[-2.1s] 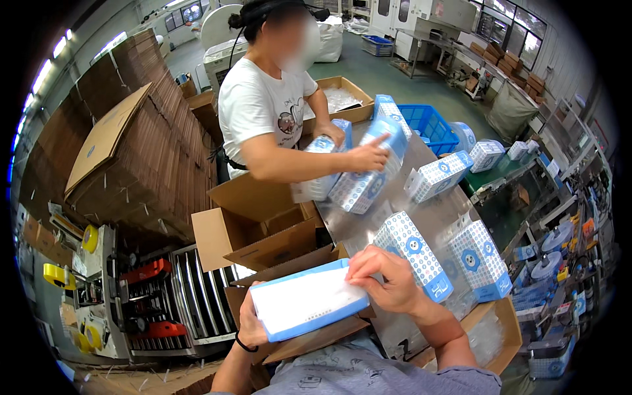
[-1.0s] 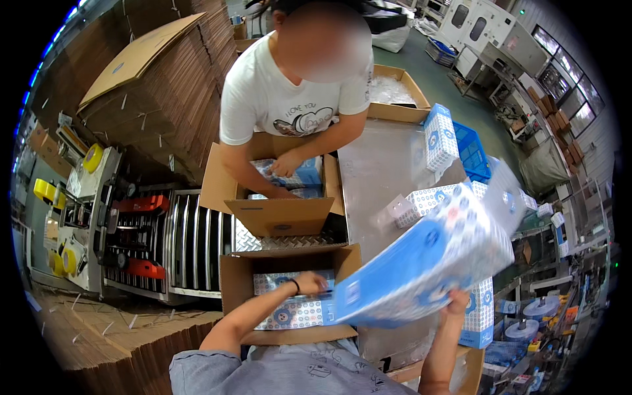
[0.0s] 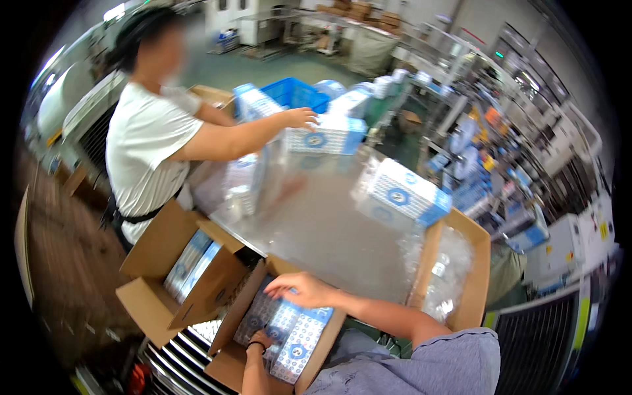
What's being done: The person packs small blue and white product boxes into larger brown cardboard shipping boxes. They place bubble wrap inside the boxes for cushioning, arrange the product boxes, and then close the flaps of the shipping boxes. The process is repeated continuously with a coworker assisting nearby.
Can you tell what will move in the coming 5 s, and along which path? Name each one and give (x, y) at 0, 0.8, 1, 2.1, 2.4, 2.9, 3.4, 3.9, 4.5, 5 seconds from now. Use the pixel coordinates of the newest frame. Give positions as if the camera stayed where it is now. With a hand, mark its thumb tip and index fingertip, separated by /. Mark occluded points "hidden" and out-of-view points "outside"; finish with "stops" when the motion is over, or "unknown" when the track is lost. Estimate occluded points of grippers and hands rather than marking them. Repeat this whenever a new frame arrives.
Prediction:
clear plastic wrap piece: hidden (396, 265) (395, 267) (310, 288) (269, 307) (276, 301) hidden hidden hidden hidden
blue and white product pack: (324, 139) (324, 139) (324, 139) (324, 139) (324, 139) (326, 147) (311, 182) (304, 213) (267, 331) (254, 312)
blue and white product pack: hidden (339, 122) (339, 122) (339, 122) (339, 122) (339, 122) (339, 122) (327, 168) (305, 184) (273, 335)
left hand: (278, 337)/(264, 330) (400, 272)/(391, 262) (392, 269)/(387, 266) (281, 298)/(275, 296) (254, 324)/(247, 312) (269, 321)/(265, 315) (313, 233)/(297, 205) (304, 227)/(280, 203) (278, 339)/(259, 320) (280, 351)/(268, 335)
right hand: (283, 293)/(269, 290) (409, 259)/(406, 248) (410, 257)/(410, 247) (342, 265)/(345, 268) (283, 289)/(278, 284) (315, 164)/(316, 149) (325, 185)/(315, 162) (342, 196)/(329, 162) (337, 204)/(318, 163) (263, 311)/(234, 321)

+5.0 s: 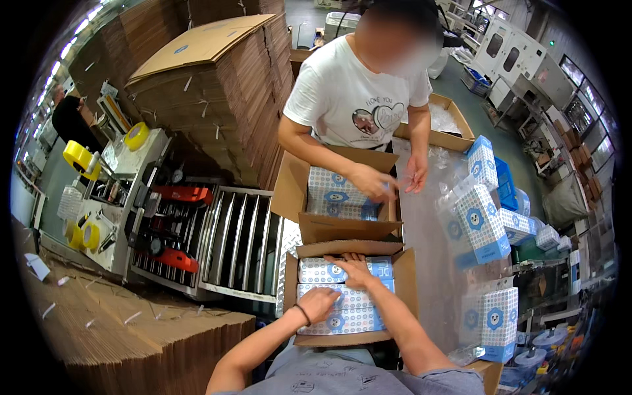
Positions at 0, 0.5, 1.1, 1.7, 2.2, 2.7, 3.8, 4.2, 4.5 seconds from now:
brown cardboard shipping box: (346, 294) (344, 298) (346, 299) (342, 294) (246, 258) (168, 207) (99, 327) hidden hidden
left hand: (328, 309)/(338, 292) (345, 312)/(349, 289) (343, 332)/(349, 312) (312, 281)/(313, 268) (245, 233)/(247, 222) (194, 217)/(186, 203) (60, 317)/(50, 306) unknown
right hand: (352, 277)/(328, 259) (381, 309)/(374, 297) (383, 301)/(371, 289) (394, 282)/(396, 273) (320, 276)/(324, 270) (234, 216)/(245, 208) (321, 306)/(319, 300) (336, 316)/(334, 311) (334, 317)/(329, 310)

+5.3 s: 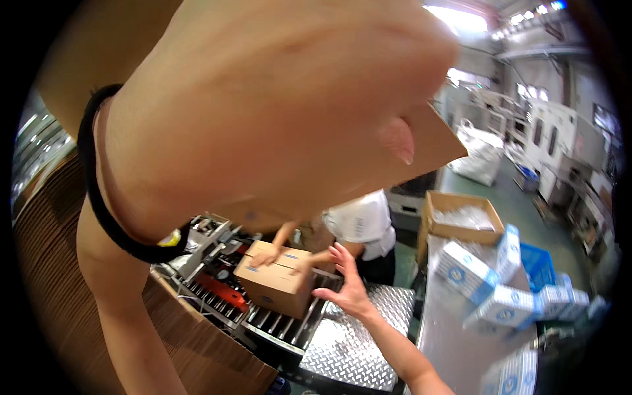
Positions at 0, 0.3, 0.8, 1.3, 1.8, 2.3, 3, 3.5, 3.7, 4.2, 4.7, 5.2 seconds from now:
brown cardboard shipping box: (336, 168) (338, 264) (355, 324) (366, 332) (373, 346) (358, 338) (315, 325) (372, 336) (374, 344) (396, 337) stops
blue and white product pack: (506, 307) (506, 307) (506, 307) (506, 307) (506, 307) (448, 294) (477, 348) (477, 348) (477, 348) (465, 359) (467, 376) (493, 362)
blue and white product pack: hidden (505, 292) (505, 292) (505, 292) (505, 292) (505, 292) (505, 292) (505, 292) (505, 292) (497, 274) (470, 305) (468, 305)
left hand: (382, 117)/(367, 75) (299, 152)/(286, 154) (328, 287)/(298, 284) (330, 344)/(331, 302) (357, 378)/(365, 351) (344, 335)/(352, 310) (257, 295)/(269, 301) (333, 326)/(336, 314) (312, 323)/(315, 317) (481, 302)/(474, 277) (458, 320)/(471, 297) (412, 321)/(421, 286)
right hand: (317, 293)/(337, 250) (382, 326)/(393, 316) (385, 329)/(394, 336) (409, 349)/(415, 353) (405, 358)/(403, 348) (450, 304)/(462, 281) (357, 355)/(361, 353) (351, 347)/(357, 347) (436, 361)/(441, 356) (456, 370)/(481, 346) (461, 391)/(486, 368) (489, 379)/(521, 355)

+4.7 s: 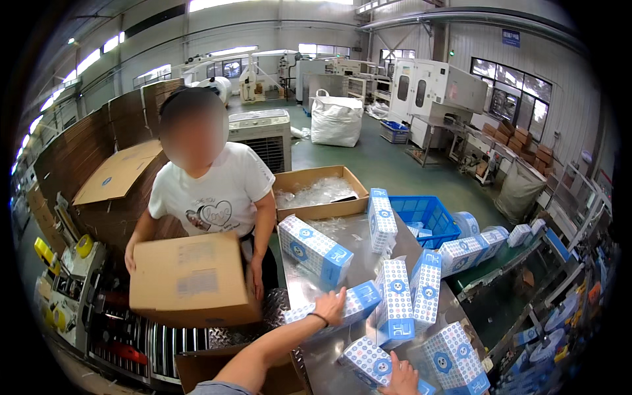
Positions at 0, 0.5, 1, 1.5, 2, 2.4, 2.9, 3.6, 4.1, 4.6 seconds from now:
blue and white product pack: (380, 367) (400, 355) (214, 351) (260, 378) (274, 378) (274, 378) (274, 378) (274, 378) hidden hidden
blue and white product pack: (336, 307) (260, 374) (268, 392) outside (288, 394) (288, 394) (288, 394) hidden hidden hidden
blue and white product pack: (394, 299) (394, 299) (394, 299) (394, 299) (369, 317) (371, 373) (326, 329) outside outside outside
blue and white product pack: (460, 254) (460, 254) (460, 254) (460, 254) (460, 254) (460, 254) (417, 278) (384, 334) (210, 371) (272, 382)
left hand: (337, 317)/(341, 288) (233, 372)/(227, 329) (254, 388)/(263, 376) outside/(266, 391) (345, 366)/(355, 346) (353, 377)/(381, 360) (287, 371)/(278, 324) outside/(264, 391) (254, 388)/(251, 378) (270, 390)/(271, 378)
right hand: (381, 386)/(397, 357) (403, 375)/(434, 340) (259, 383)/(251, 353) (260, 374)/(257, 370) (384, 345)/(397, 316) (435, 312)/(441, 295) (415, 301)/(437, 280) (392, 342)/(417, 311) (270, 377)/(245, 359) (280, 371)/(265, 364)

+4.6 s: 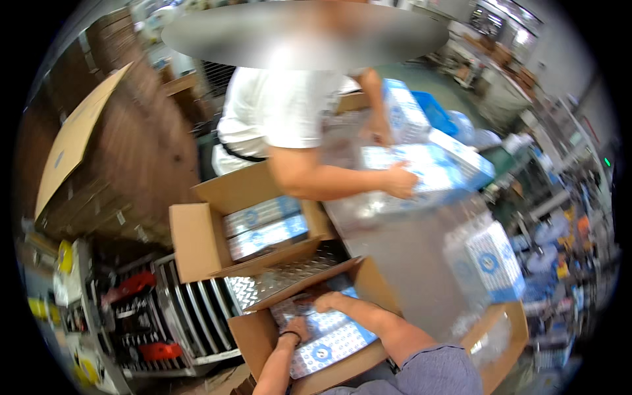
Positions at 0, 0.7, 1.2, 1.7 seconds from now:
left hand: (320, 329)/(313, 314) (443, 319)/(444, 309) (438, 324)/(438, 318) (432, 303)/(431, 304)
right hand: (327, 305)/(308, 303) (476, 301)/(481, 298) (472, 314)/(472, 309) (445, 309)/(452, 296)

